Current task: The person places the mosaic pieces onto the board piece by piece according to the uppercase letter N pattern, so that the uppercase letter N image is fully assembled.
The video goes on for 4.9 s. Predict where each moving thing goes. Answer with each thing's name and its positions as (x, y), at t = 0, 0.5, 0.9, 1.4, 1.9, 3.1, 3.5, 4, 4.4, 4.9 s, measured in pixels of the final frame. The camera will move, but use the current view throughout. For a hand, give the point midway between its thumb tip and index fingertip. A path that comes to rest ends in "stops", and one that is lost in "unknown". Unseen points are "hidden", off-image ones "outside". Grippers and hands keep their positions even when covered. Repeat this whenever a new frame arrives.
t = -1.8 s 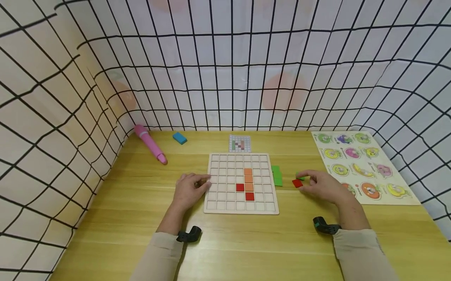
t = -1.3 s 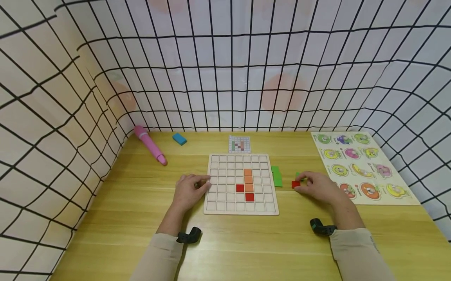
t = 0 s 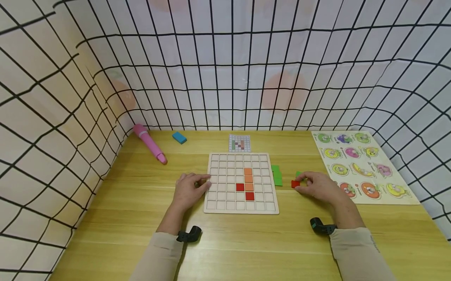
red square tile: (295, 183) (282, 179) (265, 179) (247, 183) (232, 178) stops
right hand: (298, 184) (284, 181) (268, 181) (250, 185) (234, 179) (236, 177) (251, 175) (273, 174) (291, 172) (300, 174)

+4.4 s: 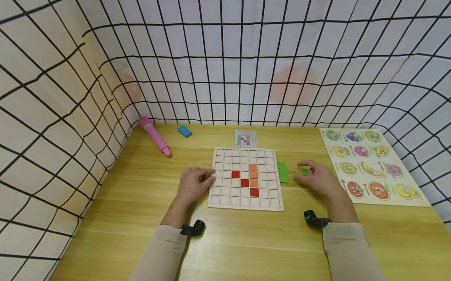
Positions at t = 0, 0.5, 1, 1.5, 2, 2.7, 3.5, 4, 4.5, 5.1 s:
green square tile: (305, 172) (307, 172) (307, 173) (306, 173) (301, 169) (271, 165) (240, 169) (230, 166) stops
right hand: (297, 170) (307, 171) (308, 172) (309, 173) (303, 169) (274, 166) (243, 169) (232, 165) (230, 165) (235, 163)

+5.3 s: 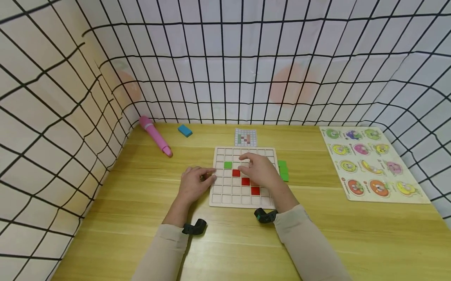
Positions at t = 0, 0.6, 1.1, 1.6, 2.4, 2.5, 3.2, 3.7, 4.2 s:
green square tile: (285, 178) (285, 178) (285, 178) (290, 176) (291, 176) (292, 176) (292, 176) (290, 175) (275, 171)
right hand: (242, 163) (271, 168) (287, 169) (293, 170) (295, 175) (295, 175) (295, 176) (292, 175) (278, 172)

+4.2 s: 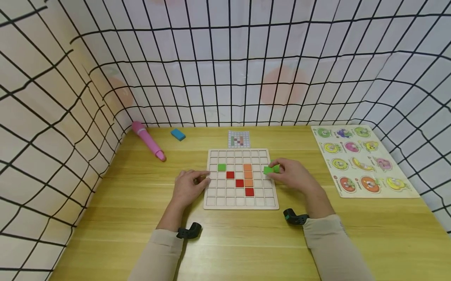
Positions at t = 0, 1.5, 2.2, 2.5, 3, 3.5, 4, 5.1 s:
green square tile: (268, 171) (221, 175) stops
right hand: (271, 172) (225, 175) (224, 175) (231, 174) (258, 176) (278, 172) (281, 172) (284, 172)

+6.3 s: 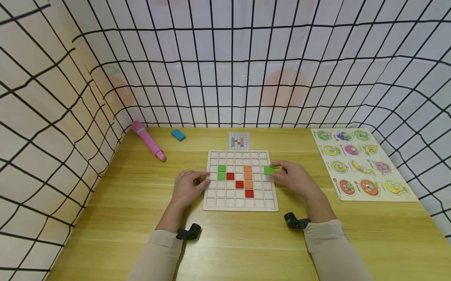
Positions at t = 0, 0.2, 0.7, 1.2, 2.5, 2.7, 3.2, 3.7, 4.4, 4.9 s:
green square tile: (268, 171) (261, 172) (243, 178) (226, 182) (221, 184) stops
right hand: (272, 171) (266, 173) (247, 180) (229, 184) (229, 178) (239, 172) (265, 166) (275, 165) stops

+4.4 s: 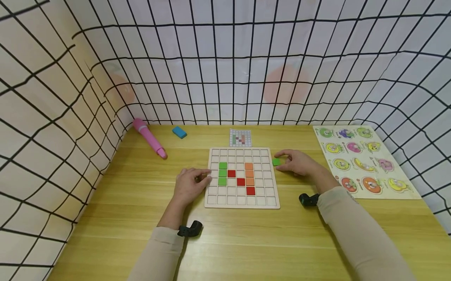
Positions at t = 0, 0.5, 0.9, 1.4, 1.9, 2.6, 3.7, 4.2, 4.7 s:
green square tile: (277, 162) (277, 163) (277, 163) (277, 163) (271, 166) (253, 181) (222, 190) stops
right hand: (278, 162) (278, 164) (279, 164) (279, 163) (273, 168) (255, 184) (225, 191) (225, 191) (239, 185)

